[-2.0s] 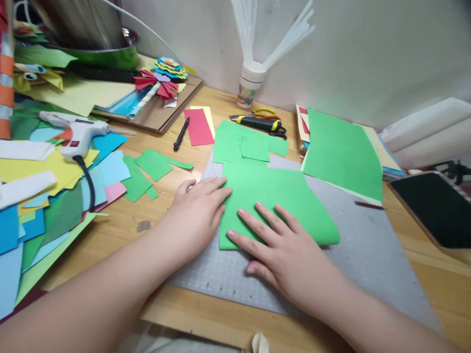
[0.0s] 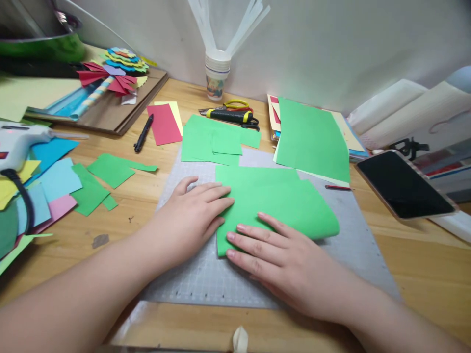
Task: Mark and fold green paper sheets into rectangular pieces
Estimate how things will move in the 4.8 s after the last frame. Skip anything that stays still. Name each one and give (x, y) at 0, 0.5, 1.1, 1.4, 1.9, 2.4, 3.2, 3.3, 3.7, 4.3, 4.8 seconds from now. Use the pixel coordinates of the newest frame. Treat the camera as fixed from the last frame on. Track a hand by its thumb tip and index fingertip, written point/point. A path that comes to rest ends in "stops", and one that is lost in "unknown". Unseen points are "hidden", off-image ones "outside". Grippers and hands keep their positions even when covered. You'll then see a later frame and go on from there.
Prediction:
left hand: (222, 215)/(233, 204) (213, 203)/(224, 195) (205, 195)/(213, 188) (205, 195)/(213, 188) (203, 196)/(210, 188) (204, 196)/(212, 188) (208, 201)/(220, 200) (208, 201)/(221, 199) (223, 212)/(230, 193) (227, 214)/(228, 187) (225, 212)/(226, 185)
right hand: (256, 268)/(228, 256) (249, 272)/(228, 249) (246, 290)/(222, 259) (245, 292)/(222, 260) (246, 293)/(222, 261) (246, 294)/(222, 261) (246, 294)/(222, 260) (246, 294)/(222, 259) (245, 294)/(223, 261) (232, 305)/(222, 263) (289, 275)/(270, 255)

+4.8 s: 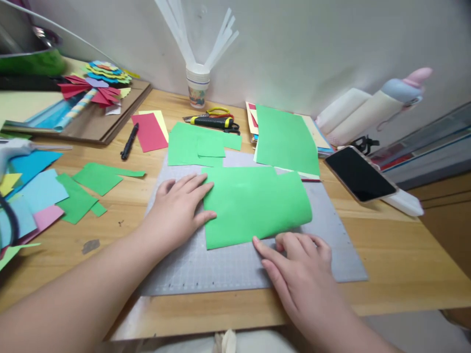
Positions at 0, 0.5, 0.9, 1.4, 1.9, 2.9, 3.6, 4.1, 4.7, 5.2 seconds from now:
large green paper sheet: (255, 204) (247, 204) (250, 205) (248, 198) (245, 193) (250, 203) (250, 196) (253, 192) (250, 187) (250, 193)
left hand: (212, 210)/(212, 185) (211, 208)/(209, 182) (212, 208)/(213, 183) (244, 258)/(254, 244) (288, 257)/(289, 233) (210, 269)/(217, 255) (238, 246)/(258, 243) (233, 232)/(248, 231) (227, 227)/(246, 224) (225, 228)/(245, 223)
right hand: (269, 257)/(253, 243) (316, 243)/(302, 234) (273, 260)/(256, 244) (304, 243)/(284, 232) (308, 242)/(288, 227) (308, 243)/(289, 228) (299, 246)/(287, 230) (278, 237)/(258, 228) (272, 238)/(257, 238) (304, 234)/(286, 235)

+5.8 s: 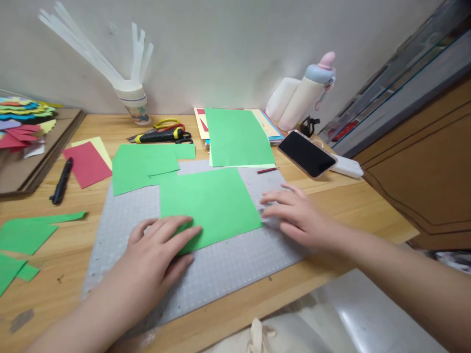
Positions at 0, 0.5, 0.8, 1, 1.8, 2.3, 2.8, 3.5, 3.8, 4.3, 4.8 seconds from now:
large green paper sheet: (208, 206) (207, 212) (202, 215) (215, 147) (201, 257) (207, 266) (198, 232) (199, 223) stops
left hand: (190, 250)/(200, 231) (183, 232)/(174, 204) (169, 232)/(160, 199) (177, 248)/(172, 213) (154, 289)/(184, 267) (143, 292)/(177, 276) unknown
right hand: (282, 219)/(261, 218) (220, 201)/(221, 186) (214, 208)/(221, 199) (259, 156)/(252, 142) (287, 337)/(281, 322) (261, 254)/(243, 248) (254, 245)/(256, 252) (253, 236)/(253, 228) (225, 295)/(216, 264) (236, 293)/(232, 258) (265, 276)/(257, 251)

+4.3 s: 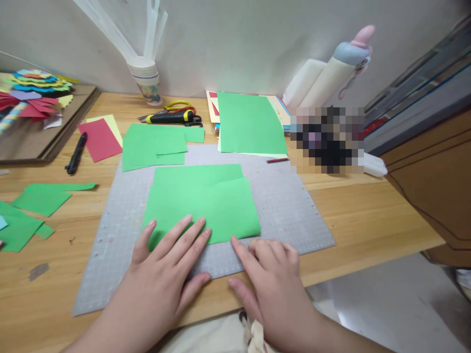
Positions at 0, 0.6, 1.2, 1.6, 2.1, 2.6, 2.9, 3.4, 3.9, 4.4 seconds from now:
left hand: (212, 268)/(213, 233) (239, 275)/(234, 241) (159, 299)/(160, 257) (141, 278)/(143, 264) (178, 268)/(193, 253) (179, 267)/(193, 255) (182, 258)/(190, 259) (180, 263)/(200, 251) (96, 295)/(145, 265) (167, 210)/(161, 194)
right hand: (233, 274)/(232, 241) (264, 263)/(258, 238) (263, 263)/(258, 239) (263, 252)/(256, 240) (215, 265)/(204, 253) (260, 251)/(248, 244) (280, 242)/(268, 233) (260, 248)/(249, 239) (261, 251)/(250, 241) (258, 251)/(249, 237)

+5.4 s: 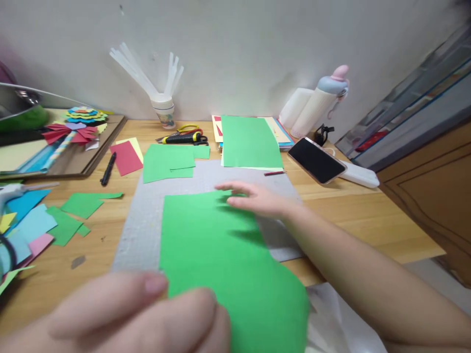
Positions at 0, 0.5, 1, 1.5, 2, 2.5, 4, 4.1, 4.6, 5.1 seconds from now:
large green paper sheet: (224, 265) (232, 278) (237, 261) (219, 235) (220, 230) (223, 233) (227, 209) (227, 209) (226, 211) (247, 212)
right hand: (226, 203)/(215, 189) (206, 230)/(207, 202) (226, 211)/(230, 209) (262, 205)/(260, 205) (263, 194)/(265, 193) (262, 185)/(263, 179) (270, 185)/(275, 175) (269, 188)/(274, 176) (266, 188)/(269, 174) (267, 193)/(270, 178)

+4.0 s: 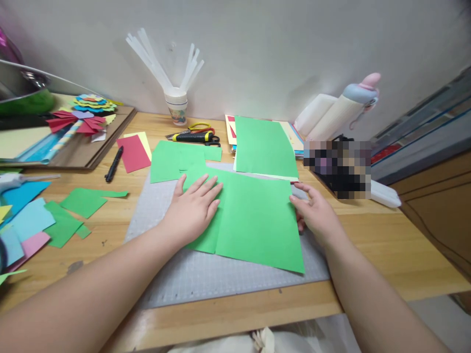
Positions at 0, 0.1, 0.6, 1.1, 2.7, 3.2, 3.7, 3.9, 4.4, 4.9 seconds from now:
large green paper sheet: (239, 218) (239, 218) (238, 220) (260, 222) (277, 234) (283, 236) (301, 241) (280, 241) (261, 235) (249, 222)
narrow green paper rectangle: hidden hidden hidden hidden (192, 220) (204, 198) (214, 178) (203, 180) stops
right hand: (288, 197)/(292, 186) (287, 200)/(291, 186) (283, 199)/(285, 183) (284, 205)/(287, 188) (321, 252)/(316, 243) (328, 250)/(324, 240) (356, 254)/(360, 247) (346, 244)/(349, 235) (311, 219)/(312, 207) (305, 201)/(303, 191)

